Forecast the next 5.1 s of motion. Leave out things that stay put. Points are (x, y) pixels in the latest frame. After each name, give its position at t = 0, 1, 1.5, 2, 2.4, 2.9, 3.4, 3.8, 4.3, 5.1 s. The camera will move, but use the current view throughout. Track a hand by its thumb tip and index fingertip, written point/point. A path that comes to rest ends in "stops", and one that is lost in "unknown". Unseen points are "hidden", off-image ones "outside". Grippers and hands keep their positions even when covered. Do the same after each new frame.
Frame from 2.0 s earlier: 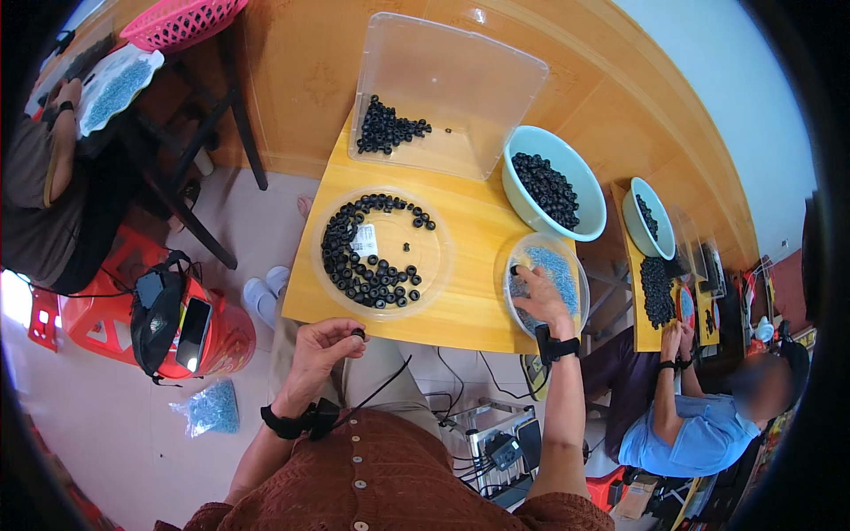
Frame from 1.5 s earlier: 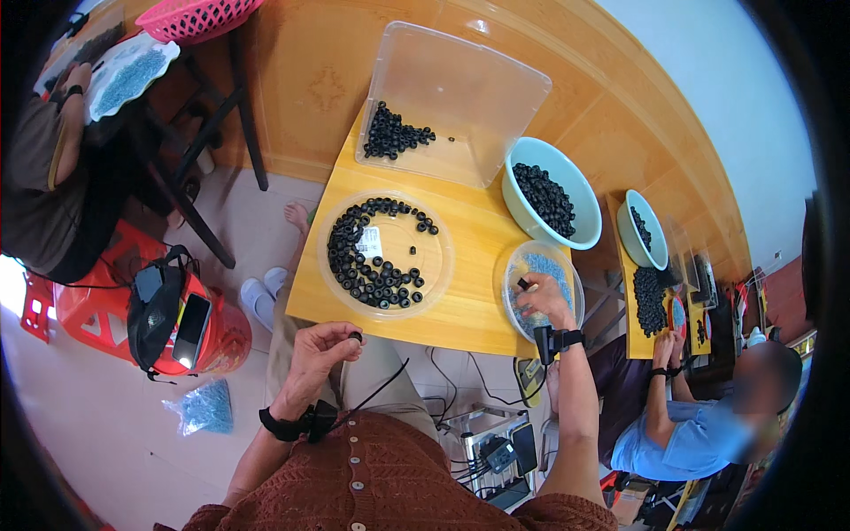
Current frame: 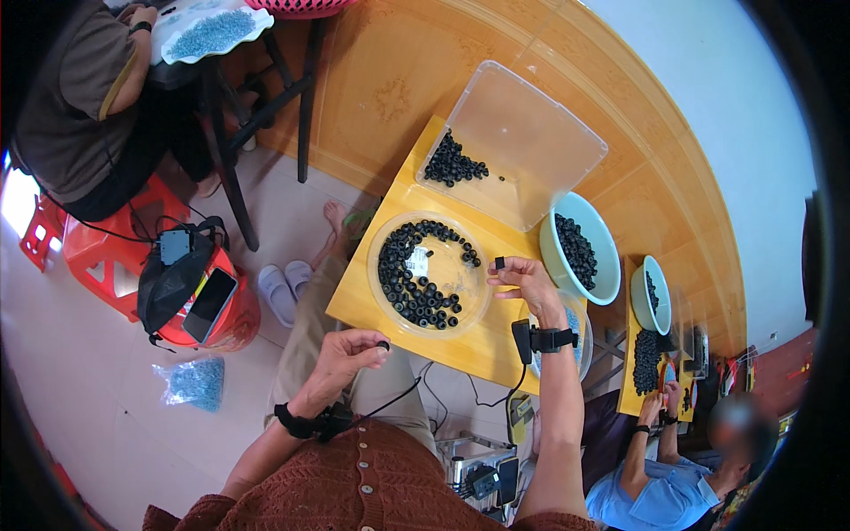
black plastic wheel: (382, 345) (380, 347) (375, 347) (374, 348) (385, 334) (398, 338) (397, 337) (401, 339) (395, 354) (387, 364)
left hand: (381, 351)/(387, 342) (379, 354)/(383, 345) (374, 352)/(378, 343) (372, 353)/(376, 345) (381, 342)/(386, 328) (394, 346)/(398, 332) (398, 345)/(399, 330) (400, 344)/(405, 333) (393, 338)/(403, 345) (387, 351)/(393, 354)
right hand: (500, 272)/(493, 269) (477, 279)/(474, 272) (478, 273)/(476, 263) (470, 268)/(469, 257) (463, 303)/(460, 297) (414, 334)/(414, 325) (409, 338)/(409, 329) (423, 331)/(424, 325) (405, 342)/(402, 333) (398, 360)/(399, 343)

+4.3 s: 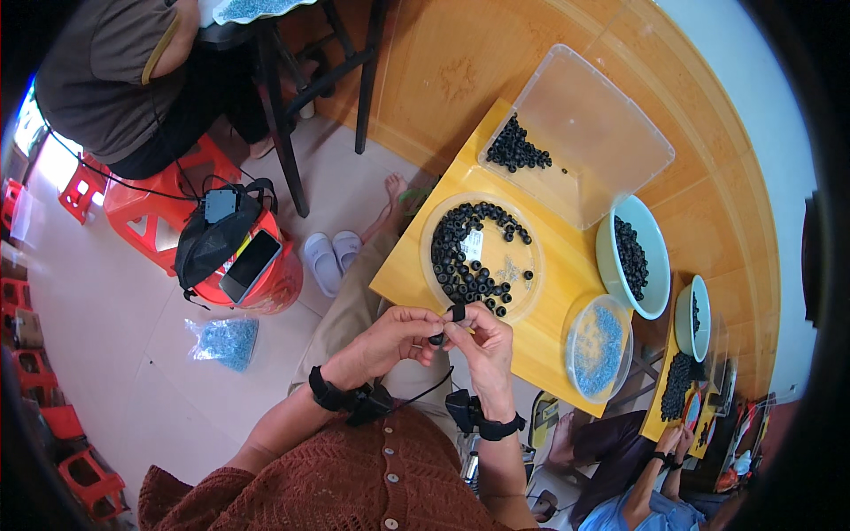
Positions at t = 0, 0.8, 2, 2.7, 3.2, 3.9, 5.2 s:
black plastic wheel: (436, 339) (425, 347) (419, 343) (436, 331) (446, 336) (431, 321) (426, 318)
left hand: (437, 321)/(446, 330) (428, 335)/(434, 339) (422, 329)/(431, 336) (434, 326)/(443, 322) (441, 338)/(448, 325) (428, 329)/(434, 314) (419, 323)/(427, 310)
right hand: (449, 328)/(447, 318) (438, 346)/(442, 328) (480, 319)/(487, 313) (481, 323)/(483, 318) (459, 342)/(458, 331) (518, 274)/(515, 263) (523, 243)/(524, 233)

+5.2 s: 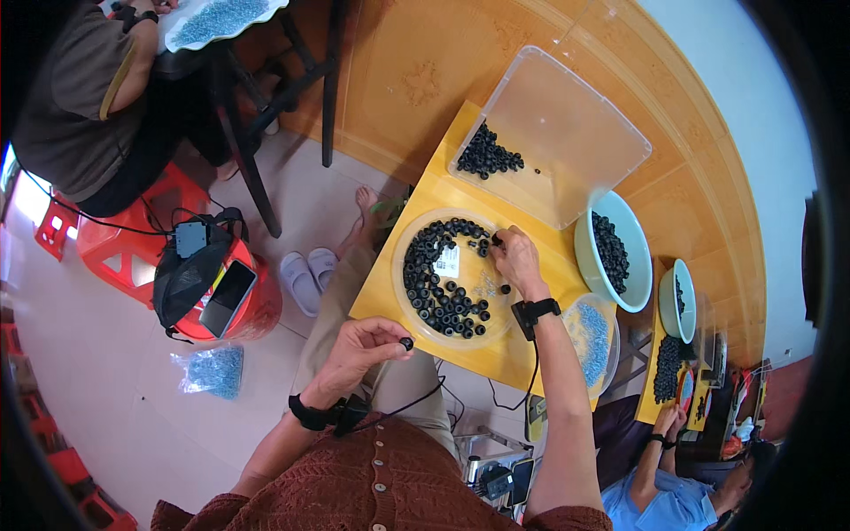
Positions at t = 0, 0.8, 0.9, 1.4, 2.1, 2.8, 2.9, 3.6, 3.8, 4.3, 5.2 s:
black plastic wheel: (406, 344) (415, 348) (414, 348) (424, 345) (425, 352) (425, 354) (424, 354) (425, 355) (425, 347) stops
small black plastic cap: hidden (485, 317) (484, 317) (448, 346) (437, 348) (431, 352) (431, 353) (435, 347) (436, 346) (439, 343) hidden
left hand: (401, 349)/(407, 336) (409, 353)/(413, 340) (408, 353)/(412, 340) (420, 352)/(424, 337) (419, 359)/(424, 344) (418, 361)/(423, 345) (418, 361)/(423, 345) (420, 361)/(423, 346) (421, 353)/(424, 338) stops
right hand: (500, 250)/(500, 240) (494, 317)/(489, 305) (493, 318)/(488, 306) (457, 349)/(458, 340) (450, 353)/(453, 346) (445, 356)/(447, 349) (445, 357)/(446, 350) (442, 359)/(441, 350) (440, 348)/(440, 340) (446, 346)/(456, 340) (439, 347)/(439, 341)

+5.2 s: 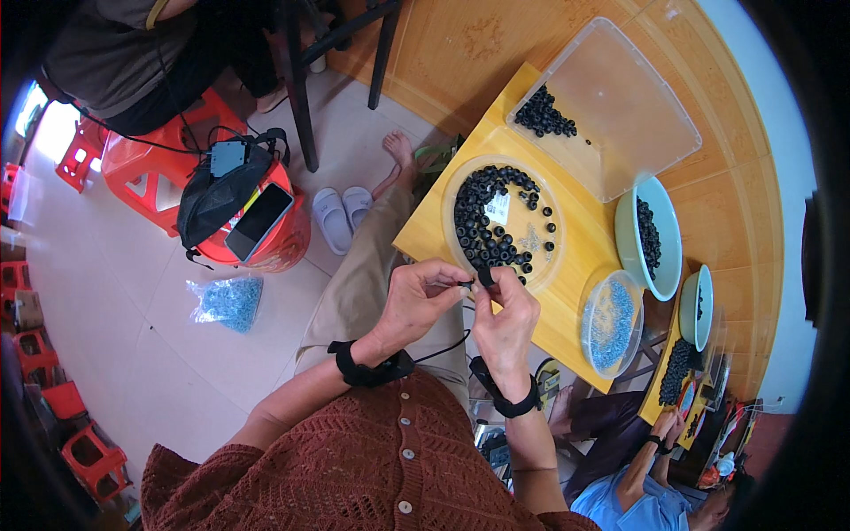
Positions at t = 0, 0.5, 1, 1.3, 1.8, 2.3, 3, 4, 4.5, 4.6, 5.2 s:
black plastic wheel: (550, 227) (550, 227) (550, 227) (550, 227) (550, 227) (550, 227) (550, 227) (550, 231) (501, 283) (497, 284) (462, 280)
left hand: (460, 292)/(465, 278) (459, 275)/(465, 264) (461, 276)/(461, 265) (462, 276)/(460, 256) (457, 278)/(454, 256) (454, 283)/(460, 290) (467, 278)/(471, 278) (447, 281)/(454, 280) (487, 280)/(492, 265) (487, 283)/(494, 267) (453, 280)/(463, 270)
right hand: (483, 288)/(486, 282) (476, 285)/(480, 266) (472, 281)/(475, 259) (474, 280)/(478, 260) (464, 288)/(480, 267) (468, 292)/(476, 275) (597, 269)/(605, 269) (551, 244)/(549, 225) (503, 293)/(510, 266) (499, 297)/(507, 269) (531, 218)/(530, 207)

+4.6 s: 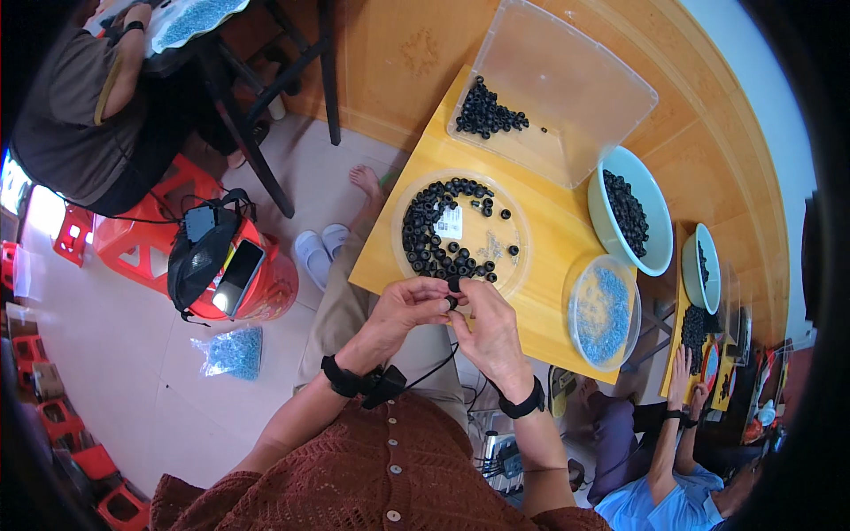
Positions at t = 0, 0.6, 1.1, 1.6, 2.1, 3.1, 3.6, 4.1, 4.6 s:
black plastic wheel: (452, 303) (420, 304) (412, 303) (408, 302) (406, 303) (405, 305) (408, 307) (412, 300) (427, 313)
left hand: (445, 302)/(452, 284) (413, 305)/(423, 293) (405, 303)/(416, 294) (401, 302)/(412, 293) (398, 301)/(409, 294) (397, 304)/(409, 297) (401, 306)/(411, 298) (405, 298)/(415, 287) (423, 316)/(431, 301)
right hand: (460, 314)/(460, 285) (490, 224)/(487, 213) (478, 227)/(485, 219) (483, 231)/(486, 222) (490, 237)/(487, 228) (486, 240)/(486, 229) (483, 237)/(485, 231) (478, 259)/(474, 255) (441, 317)/(444, 309)

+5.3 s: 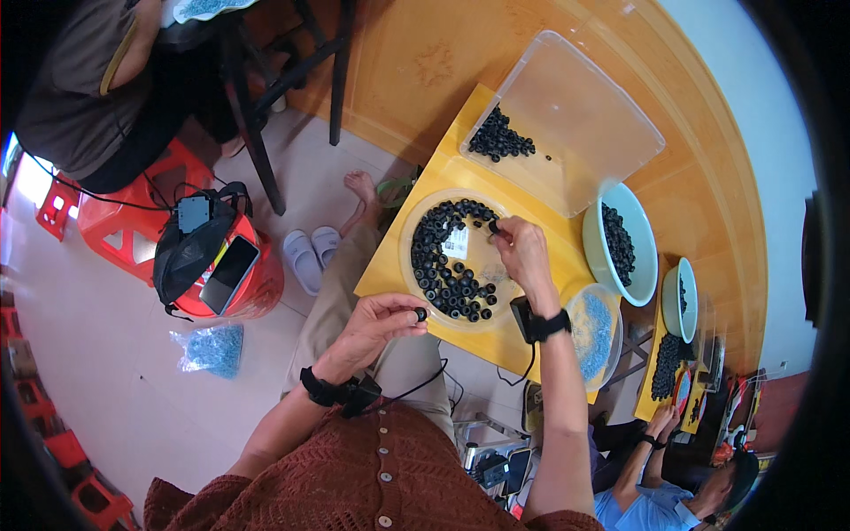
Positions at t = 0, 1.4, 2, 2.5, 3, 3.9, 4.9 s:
small black plastic cap: hidden (495, 241) (442, 326) hidden hidden hidden hidden
left hand: (412, 316)/(422, 304) (409, 321)/(419, 307) (421, 327)/(432, 310) (425, 331)/(431, 317) (432, 320)/(436, 308) stops
right hand: (498, 238)/(499, 229) (502, 247)/(500, 239) (453, 332)/(457, 324) (447, 330)/(444, 323) (451, 318)/(453, 308) stops

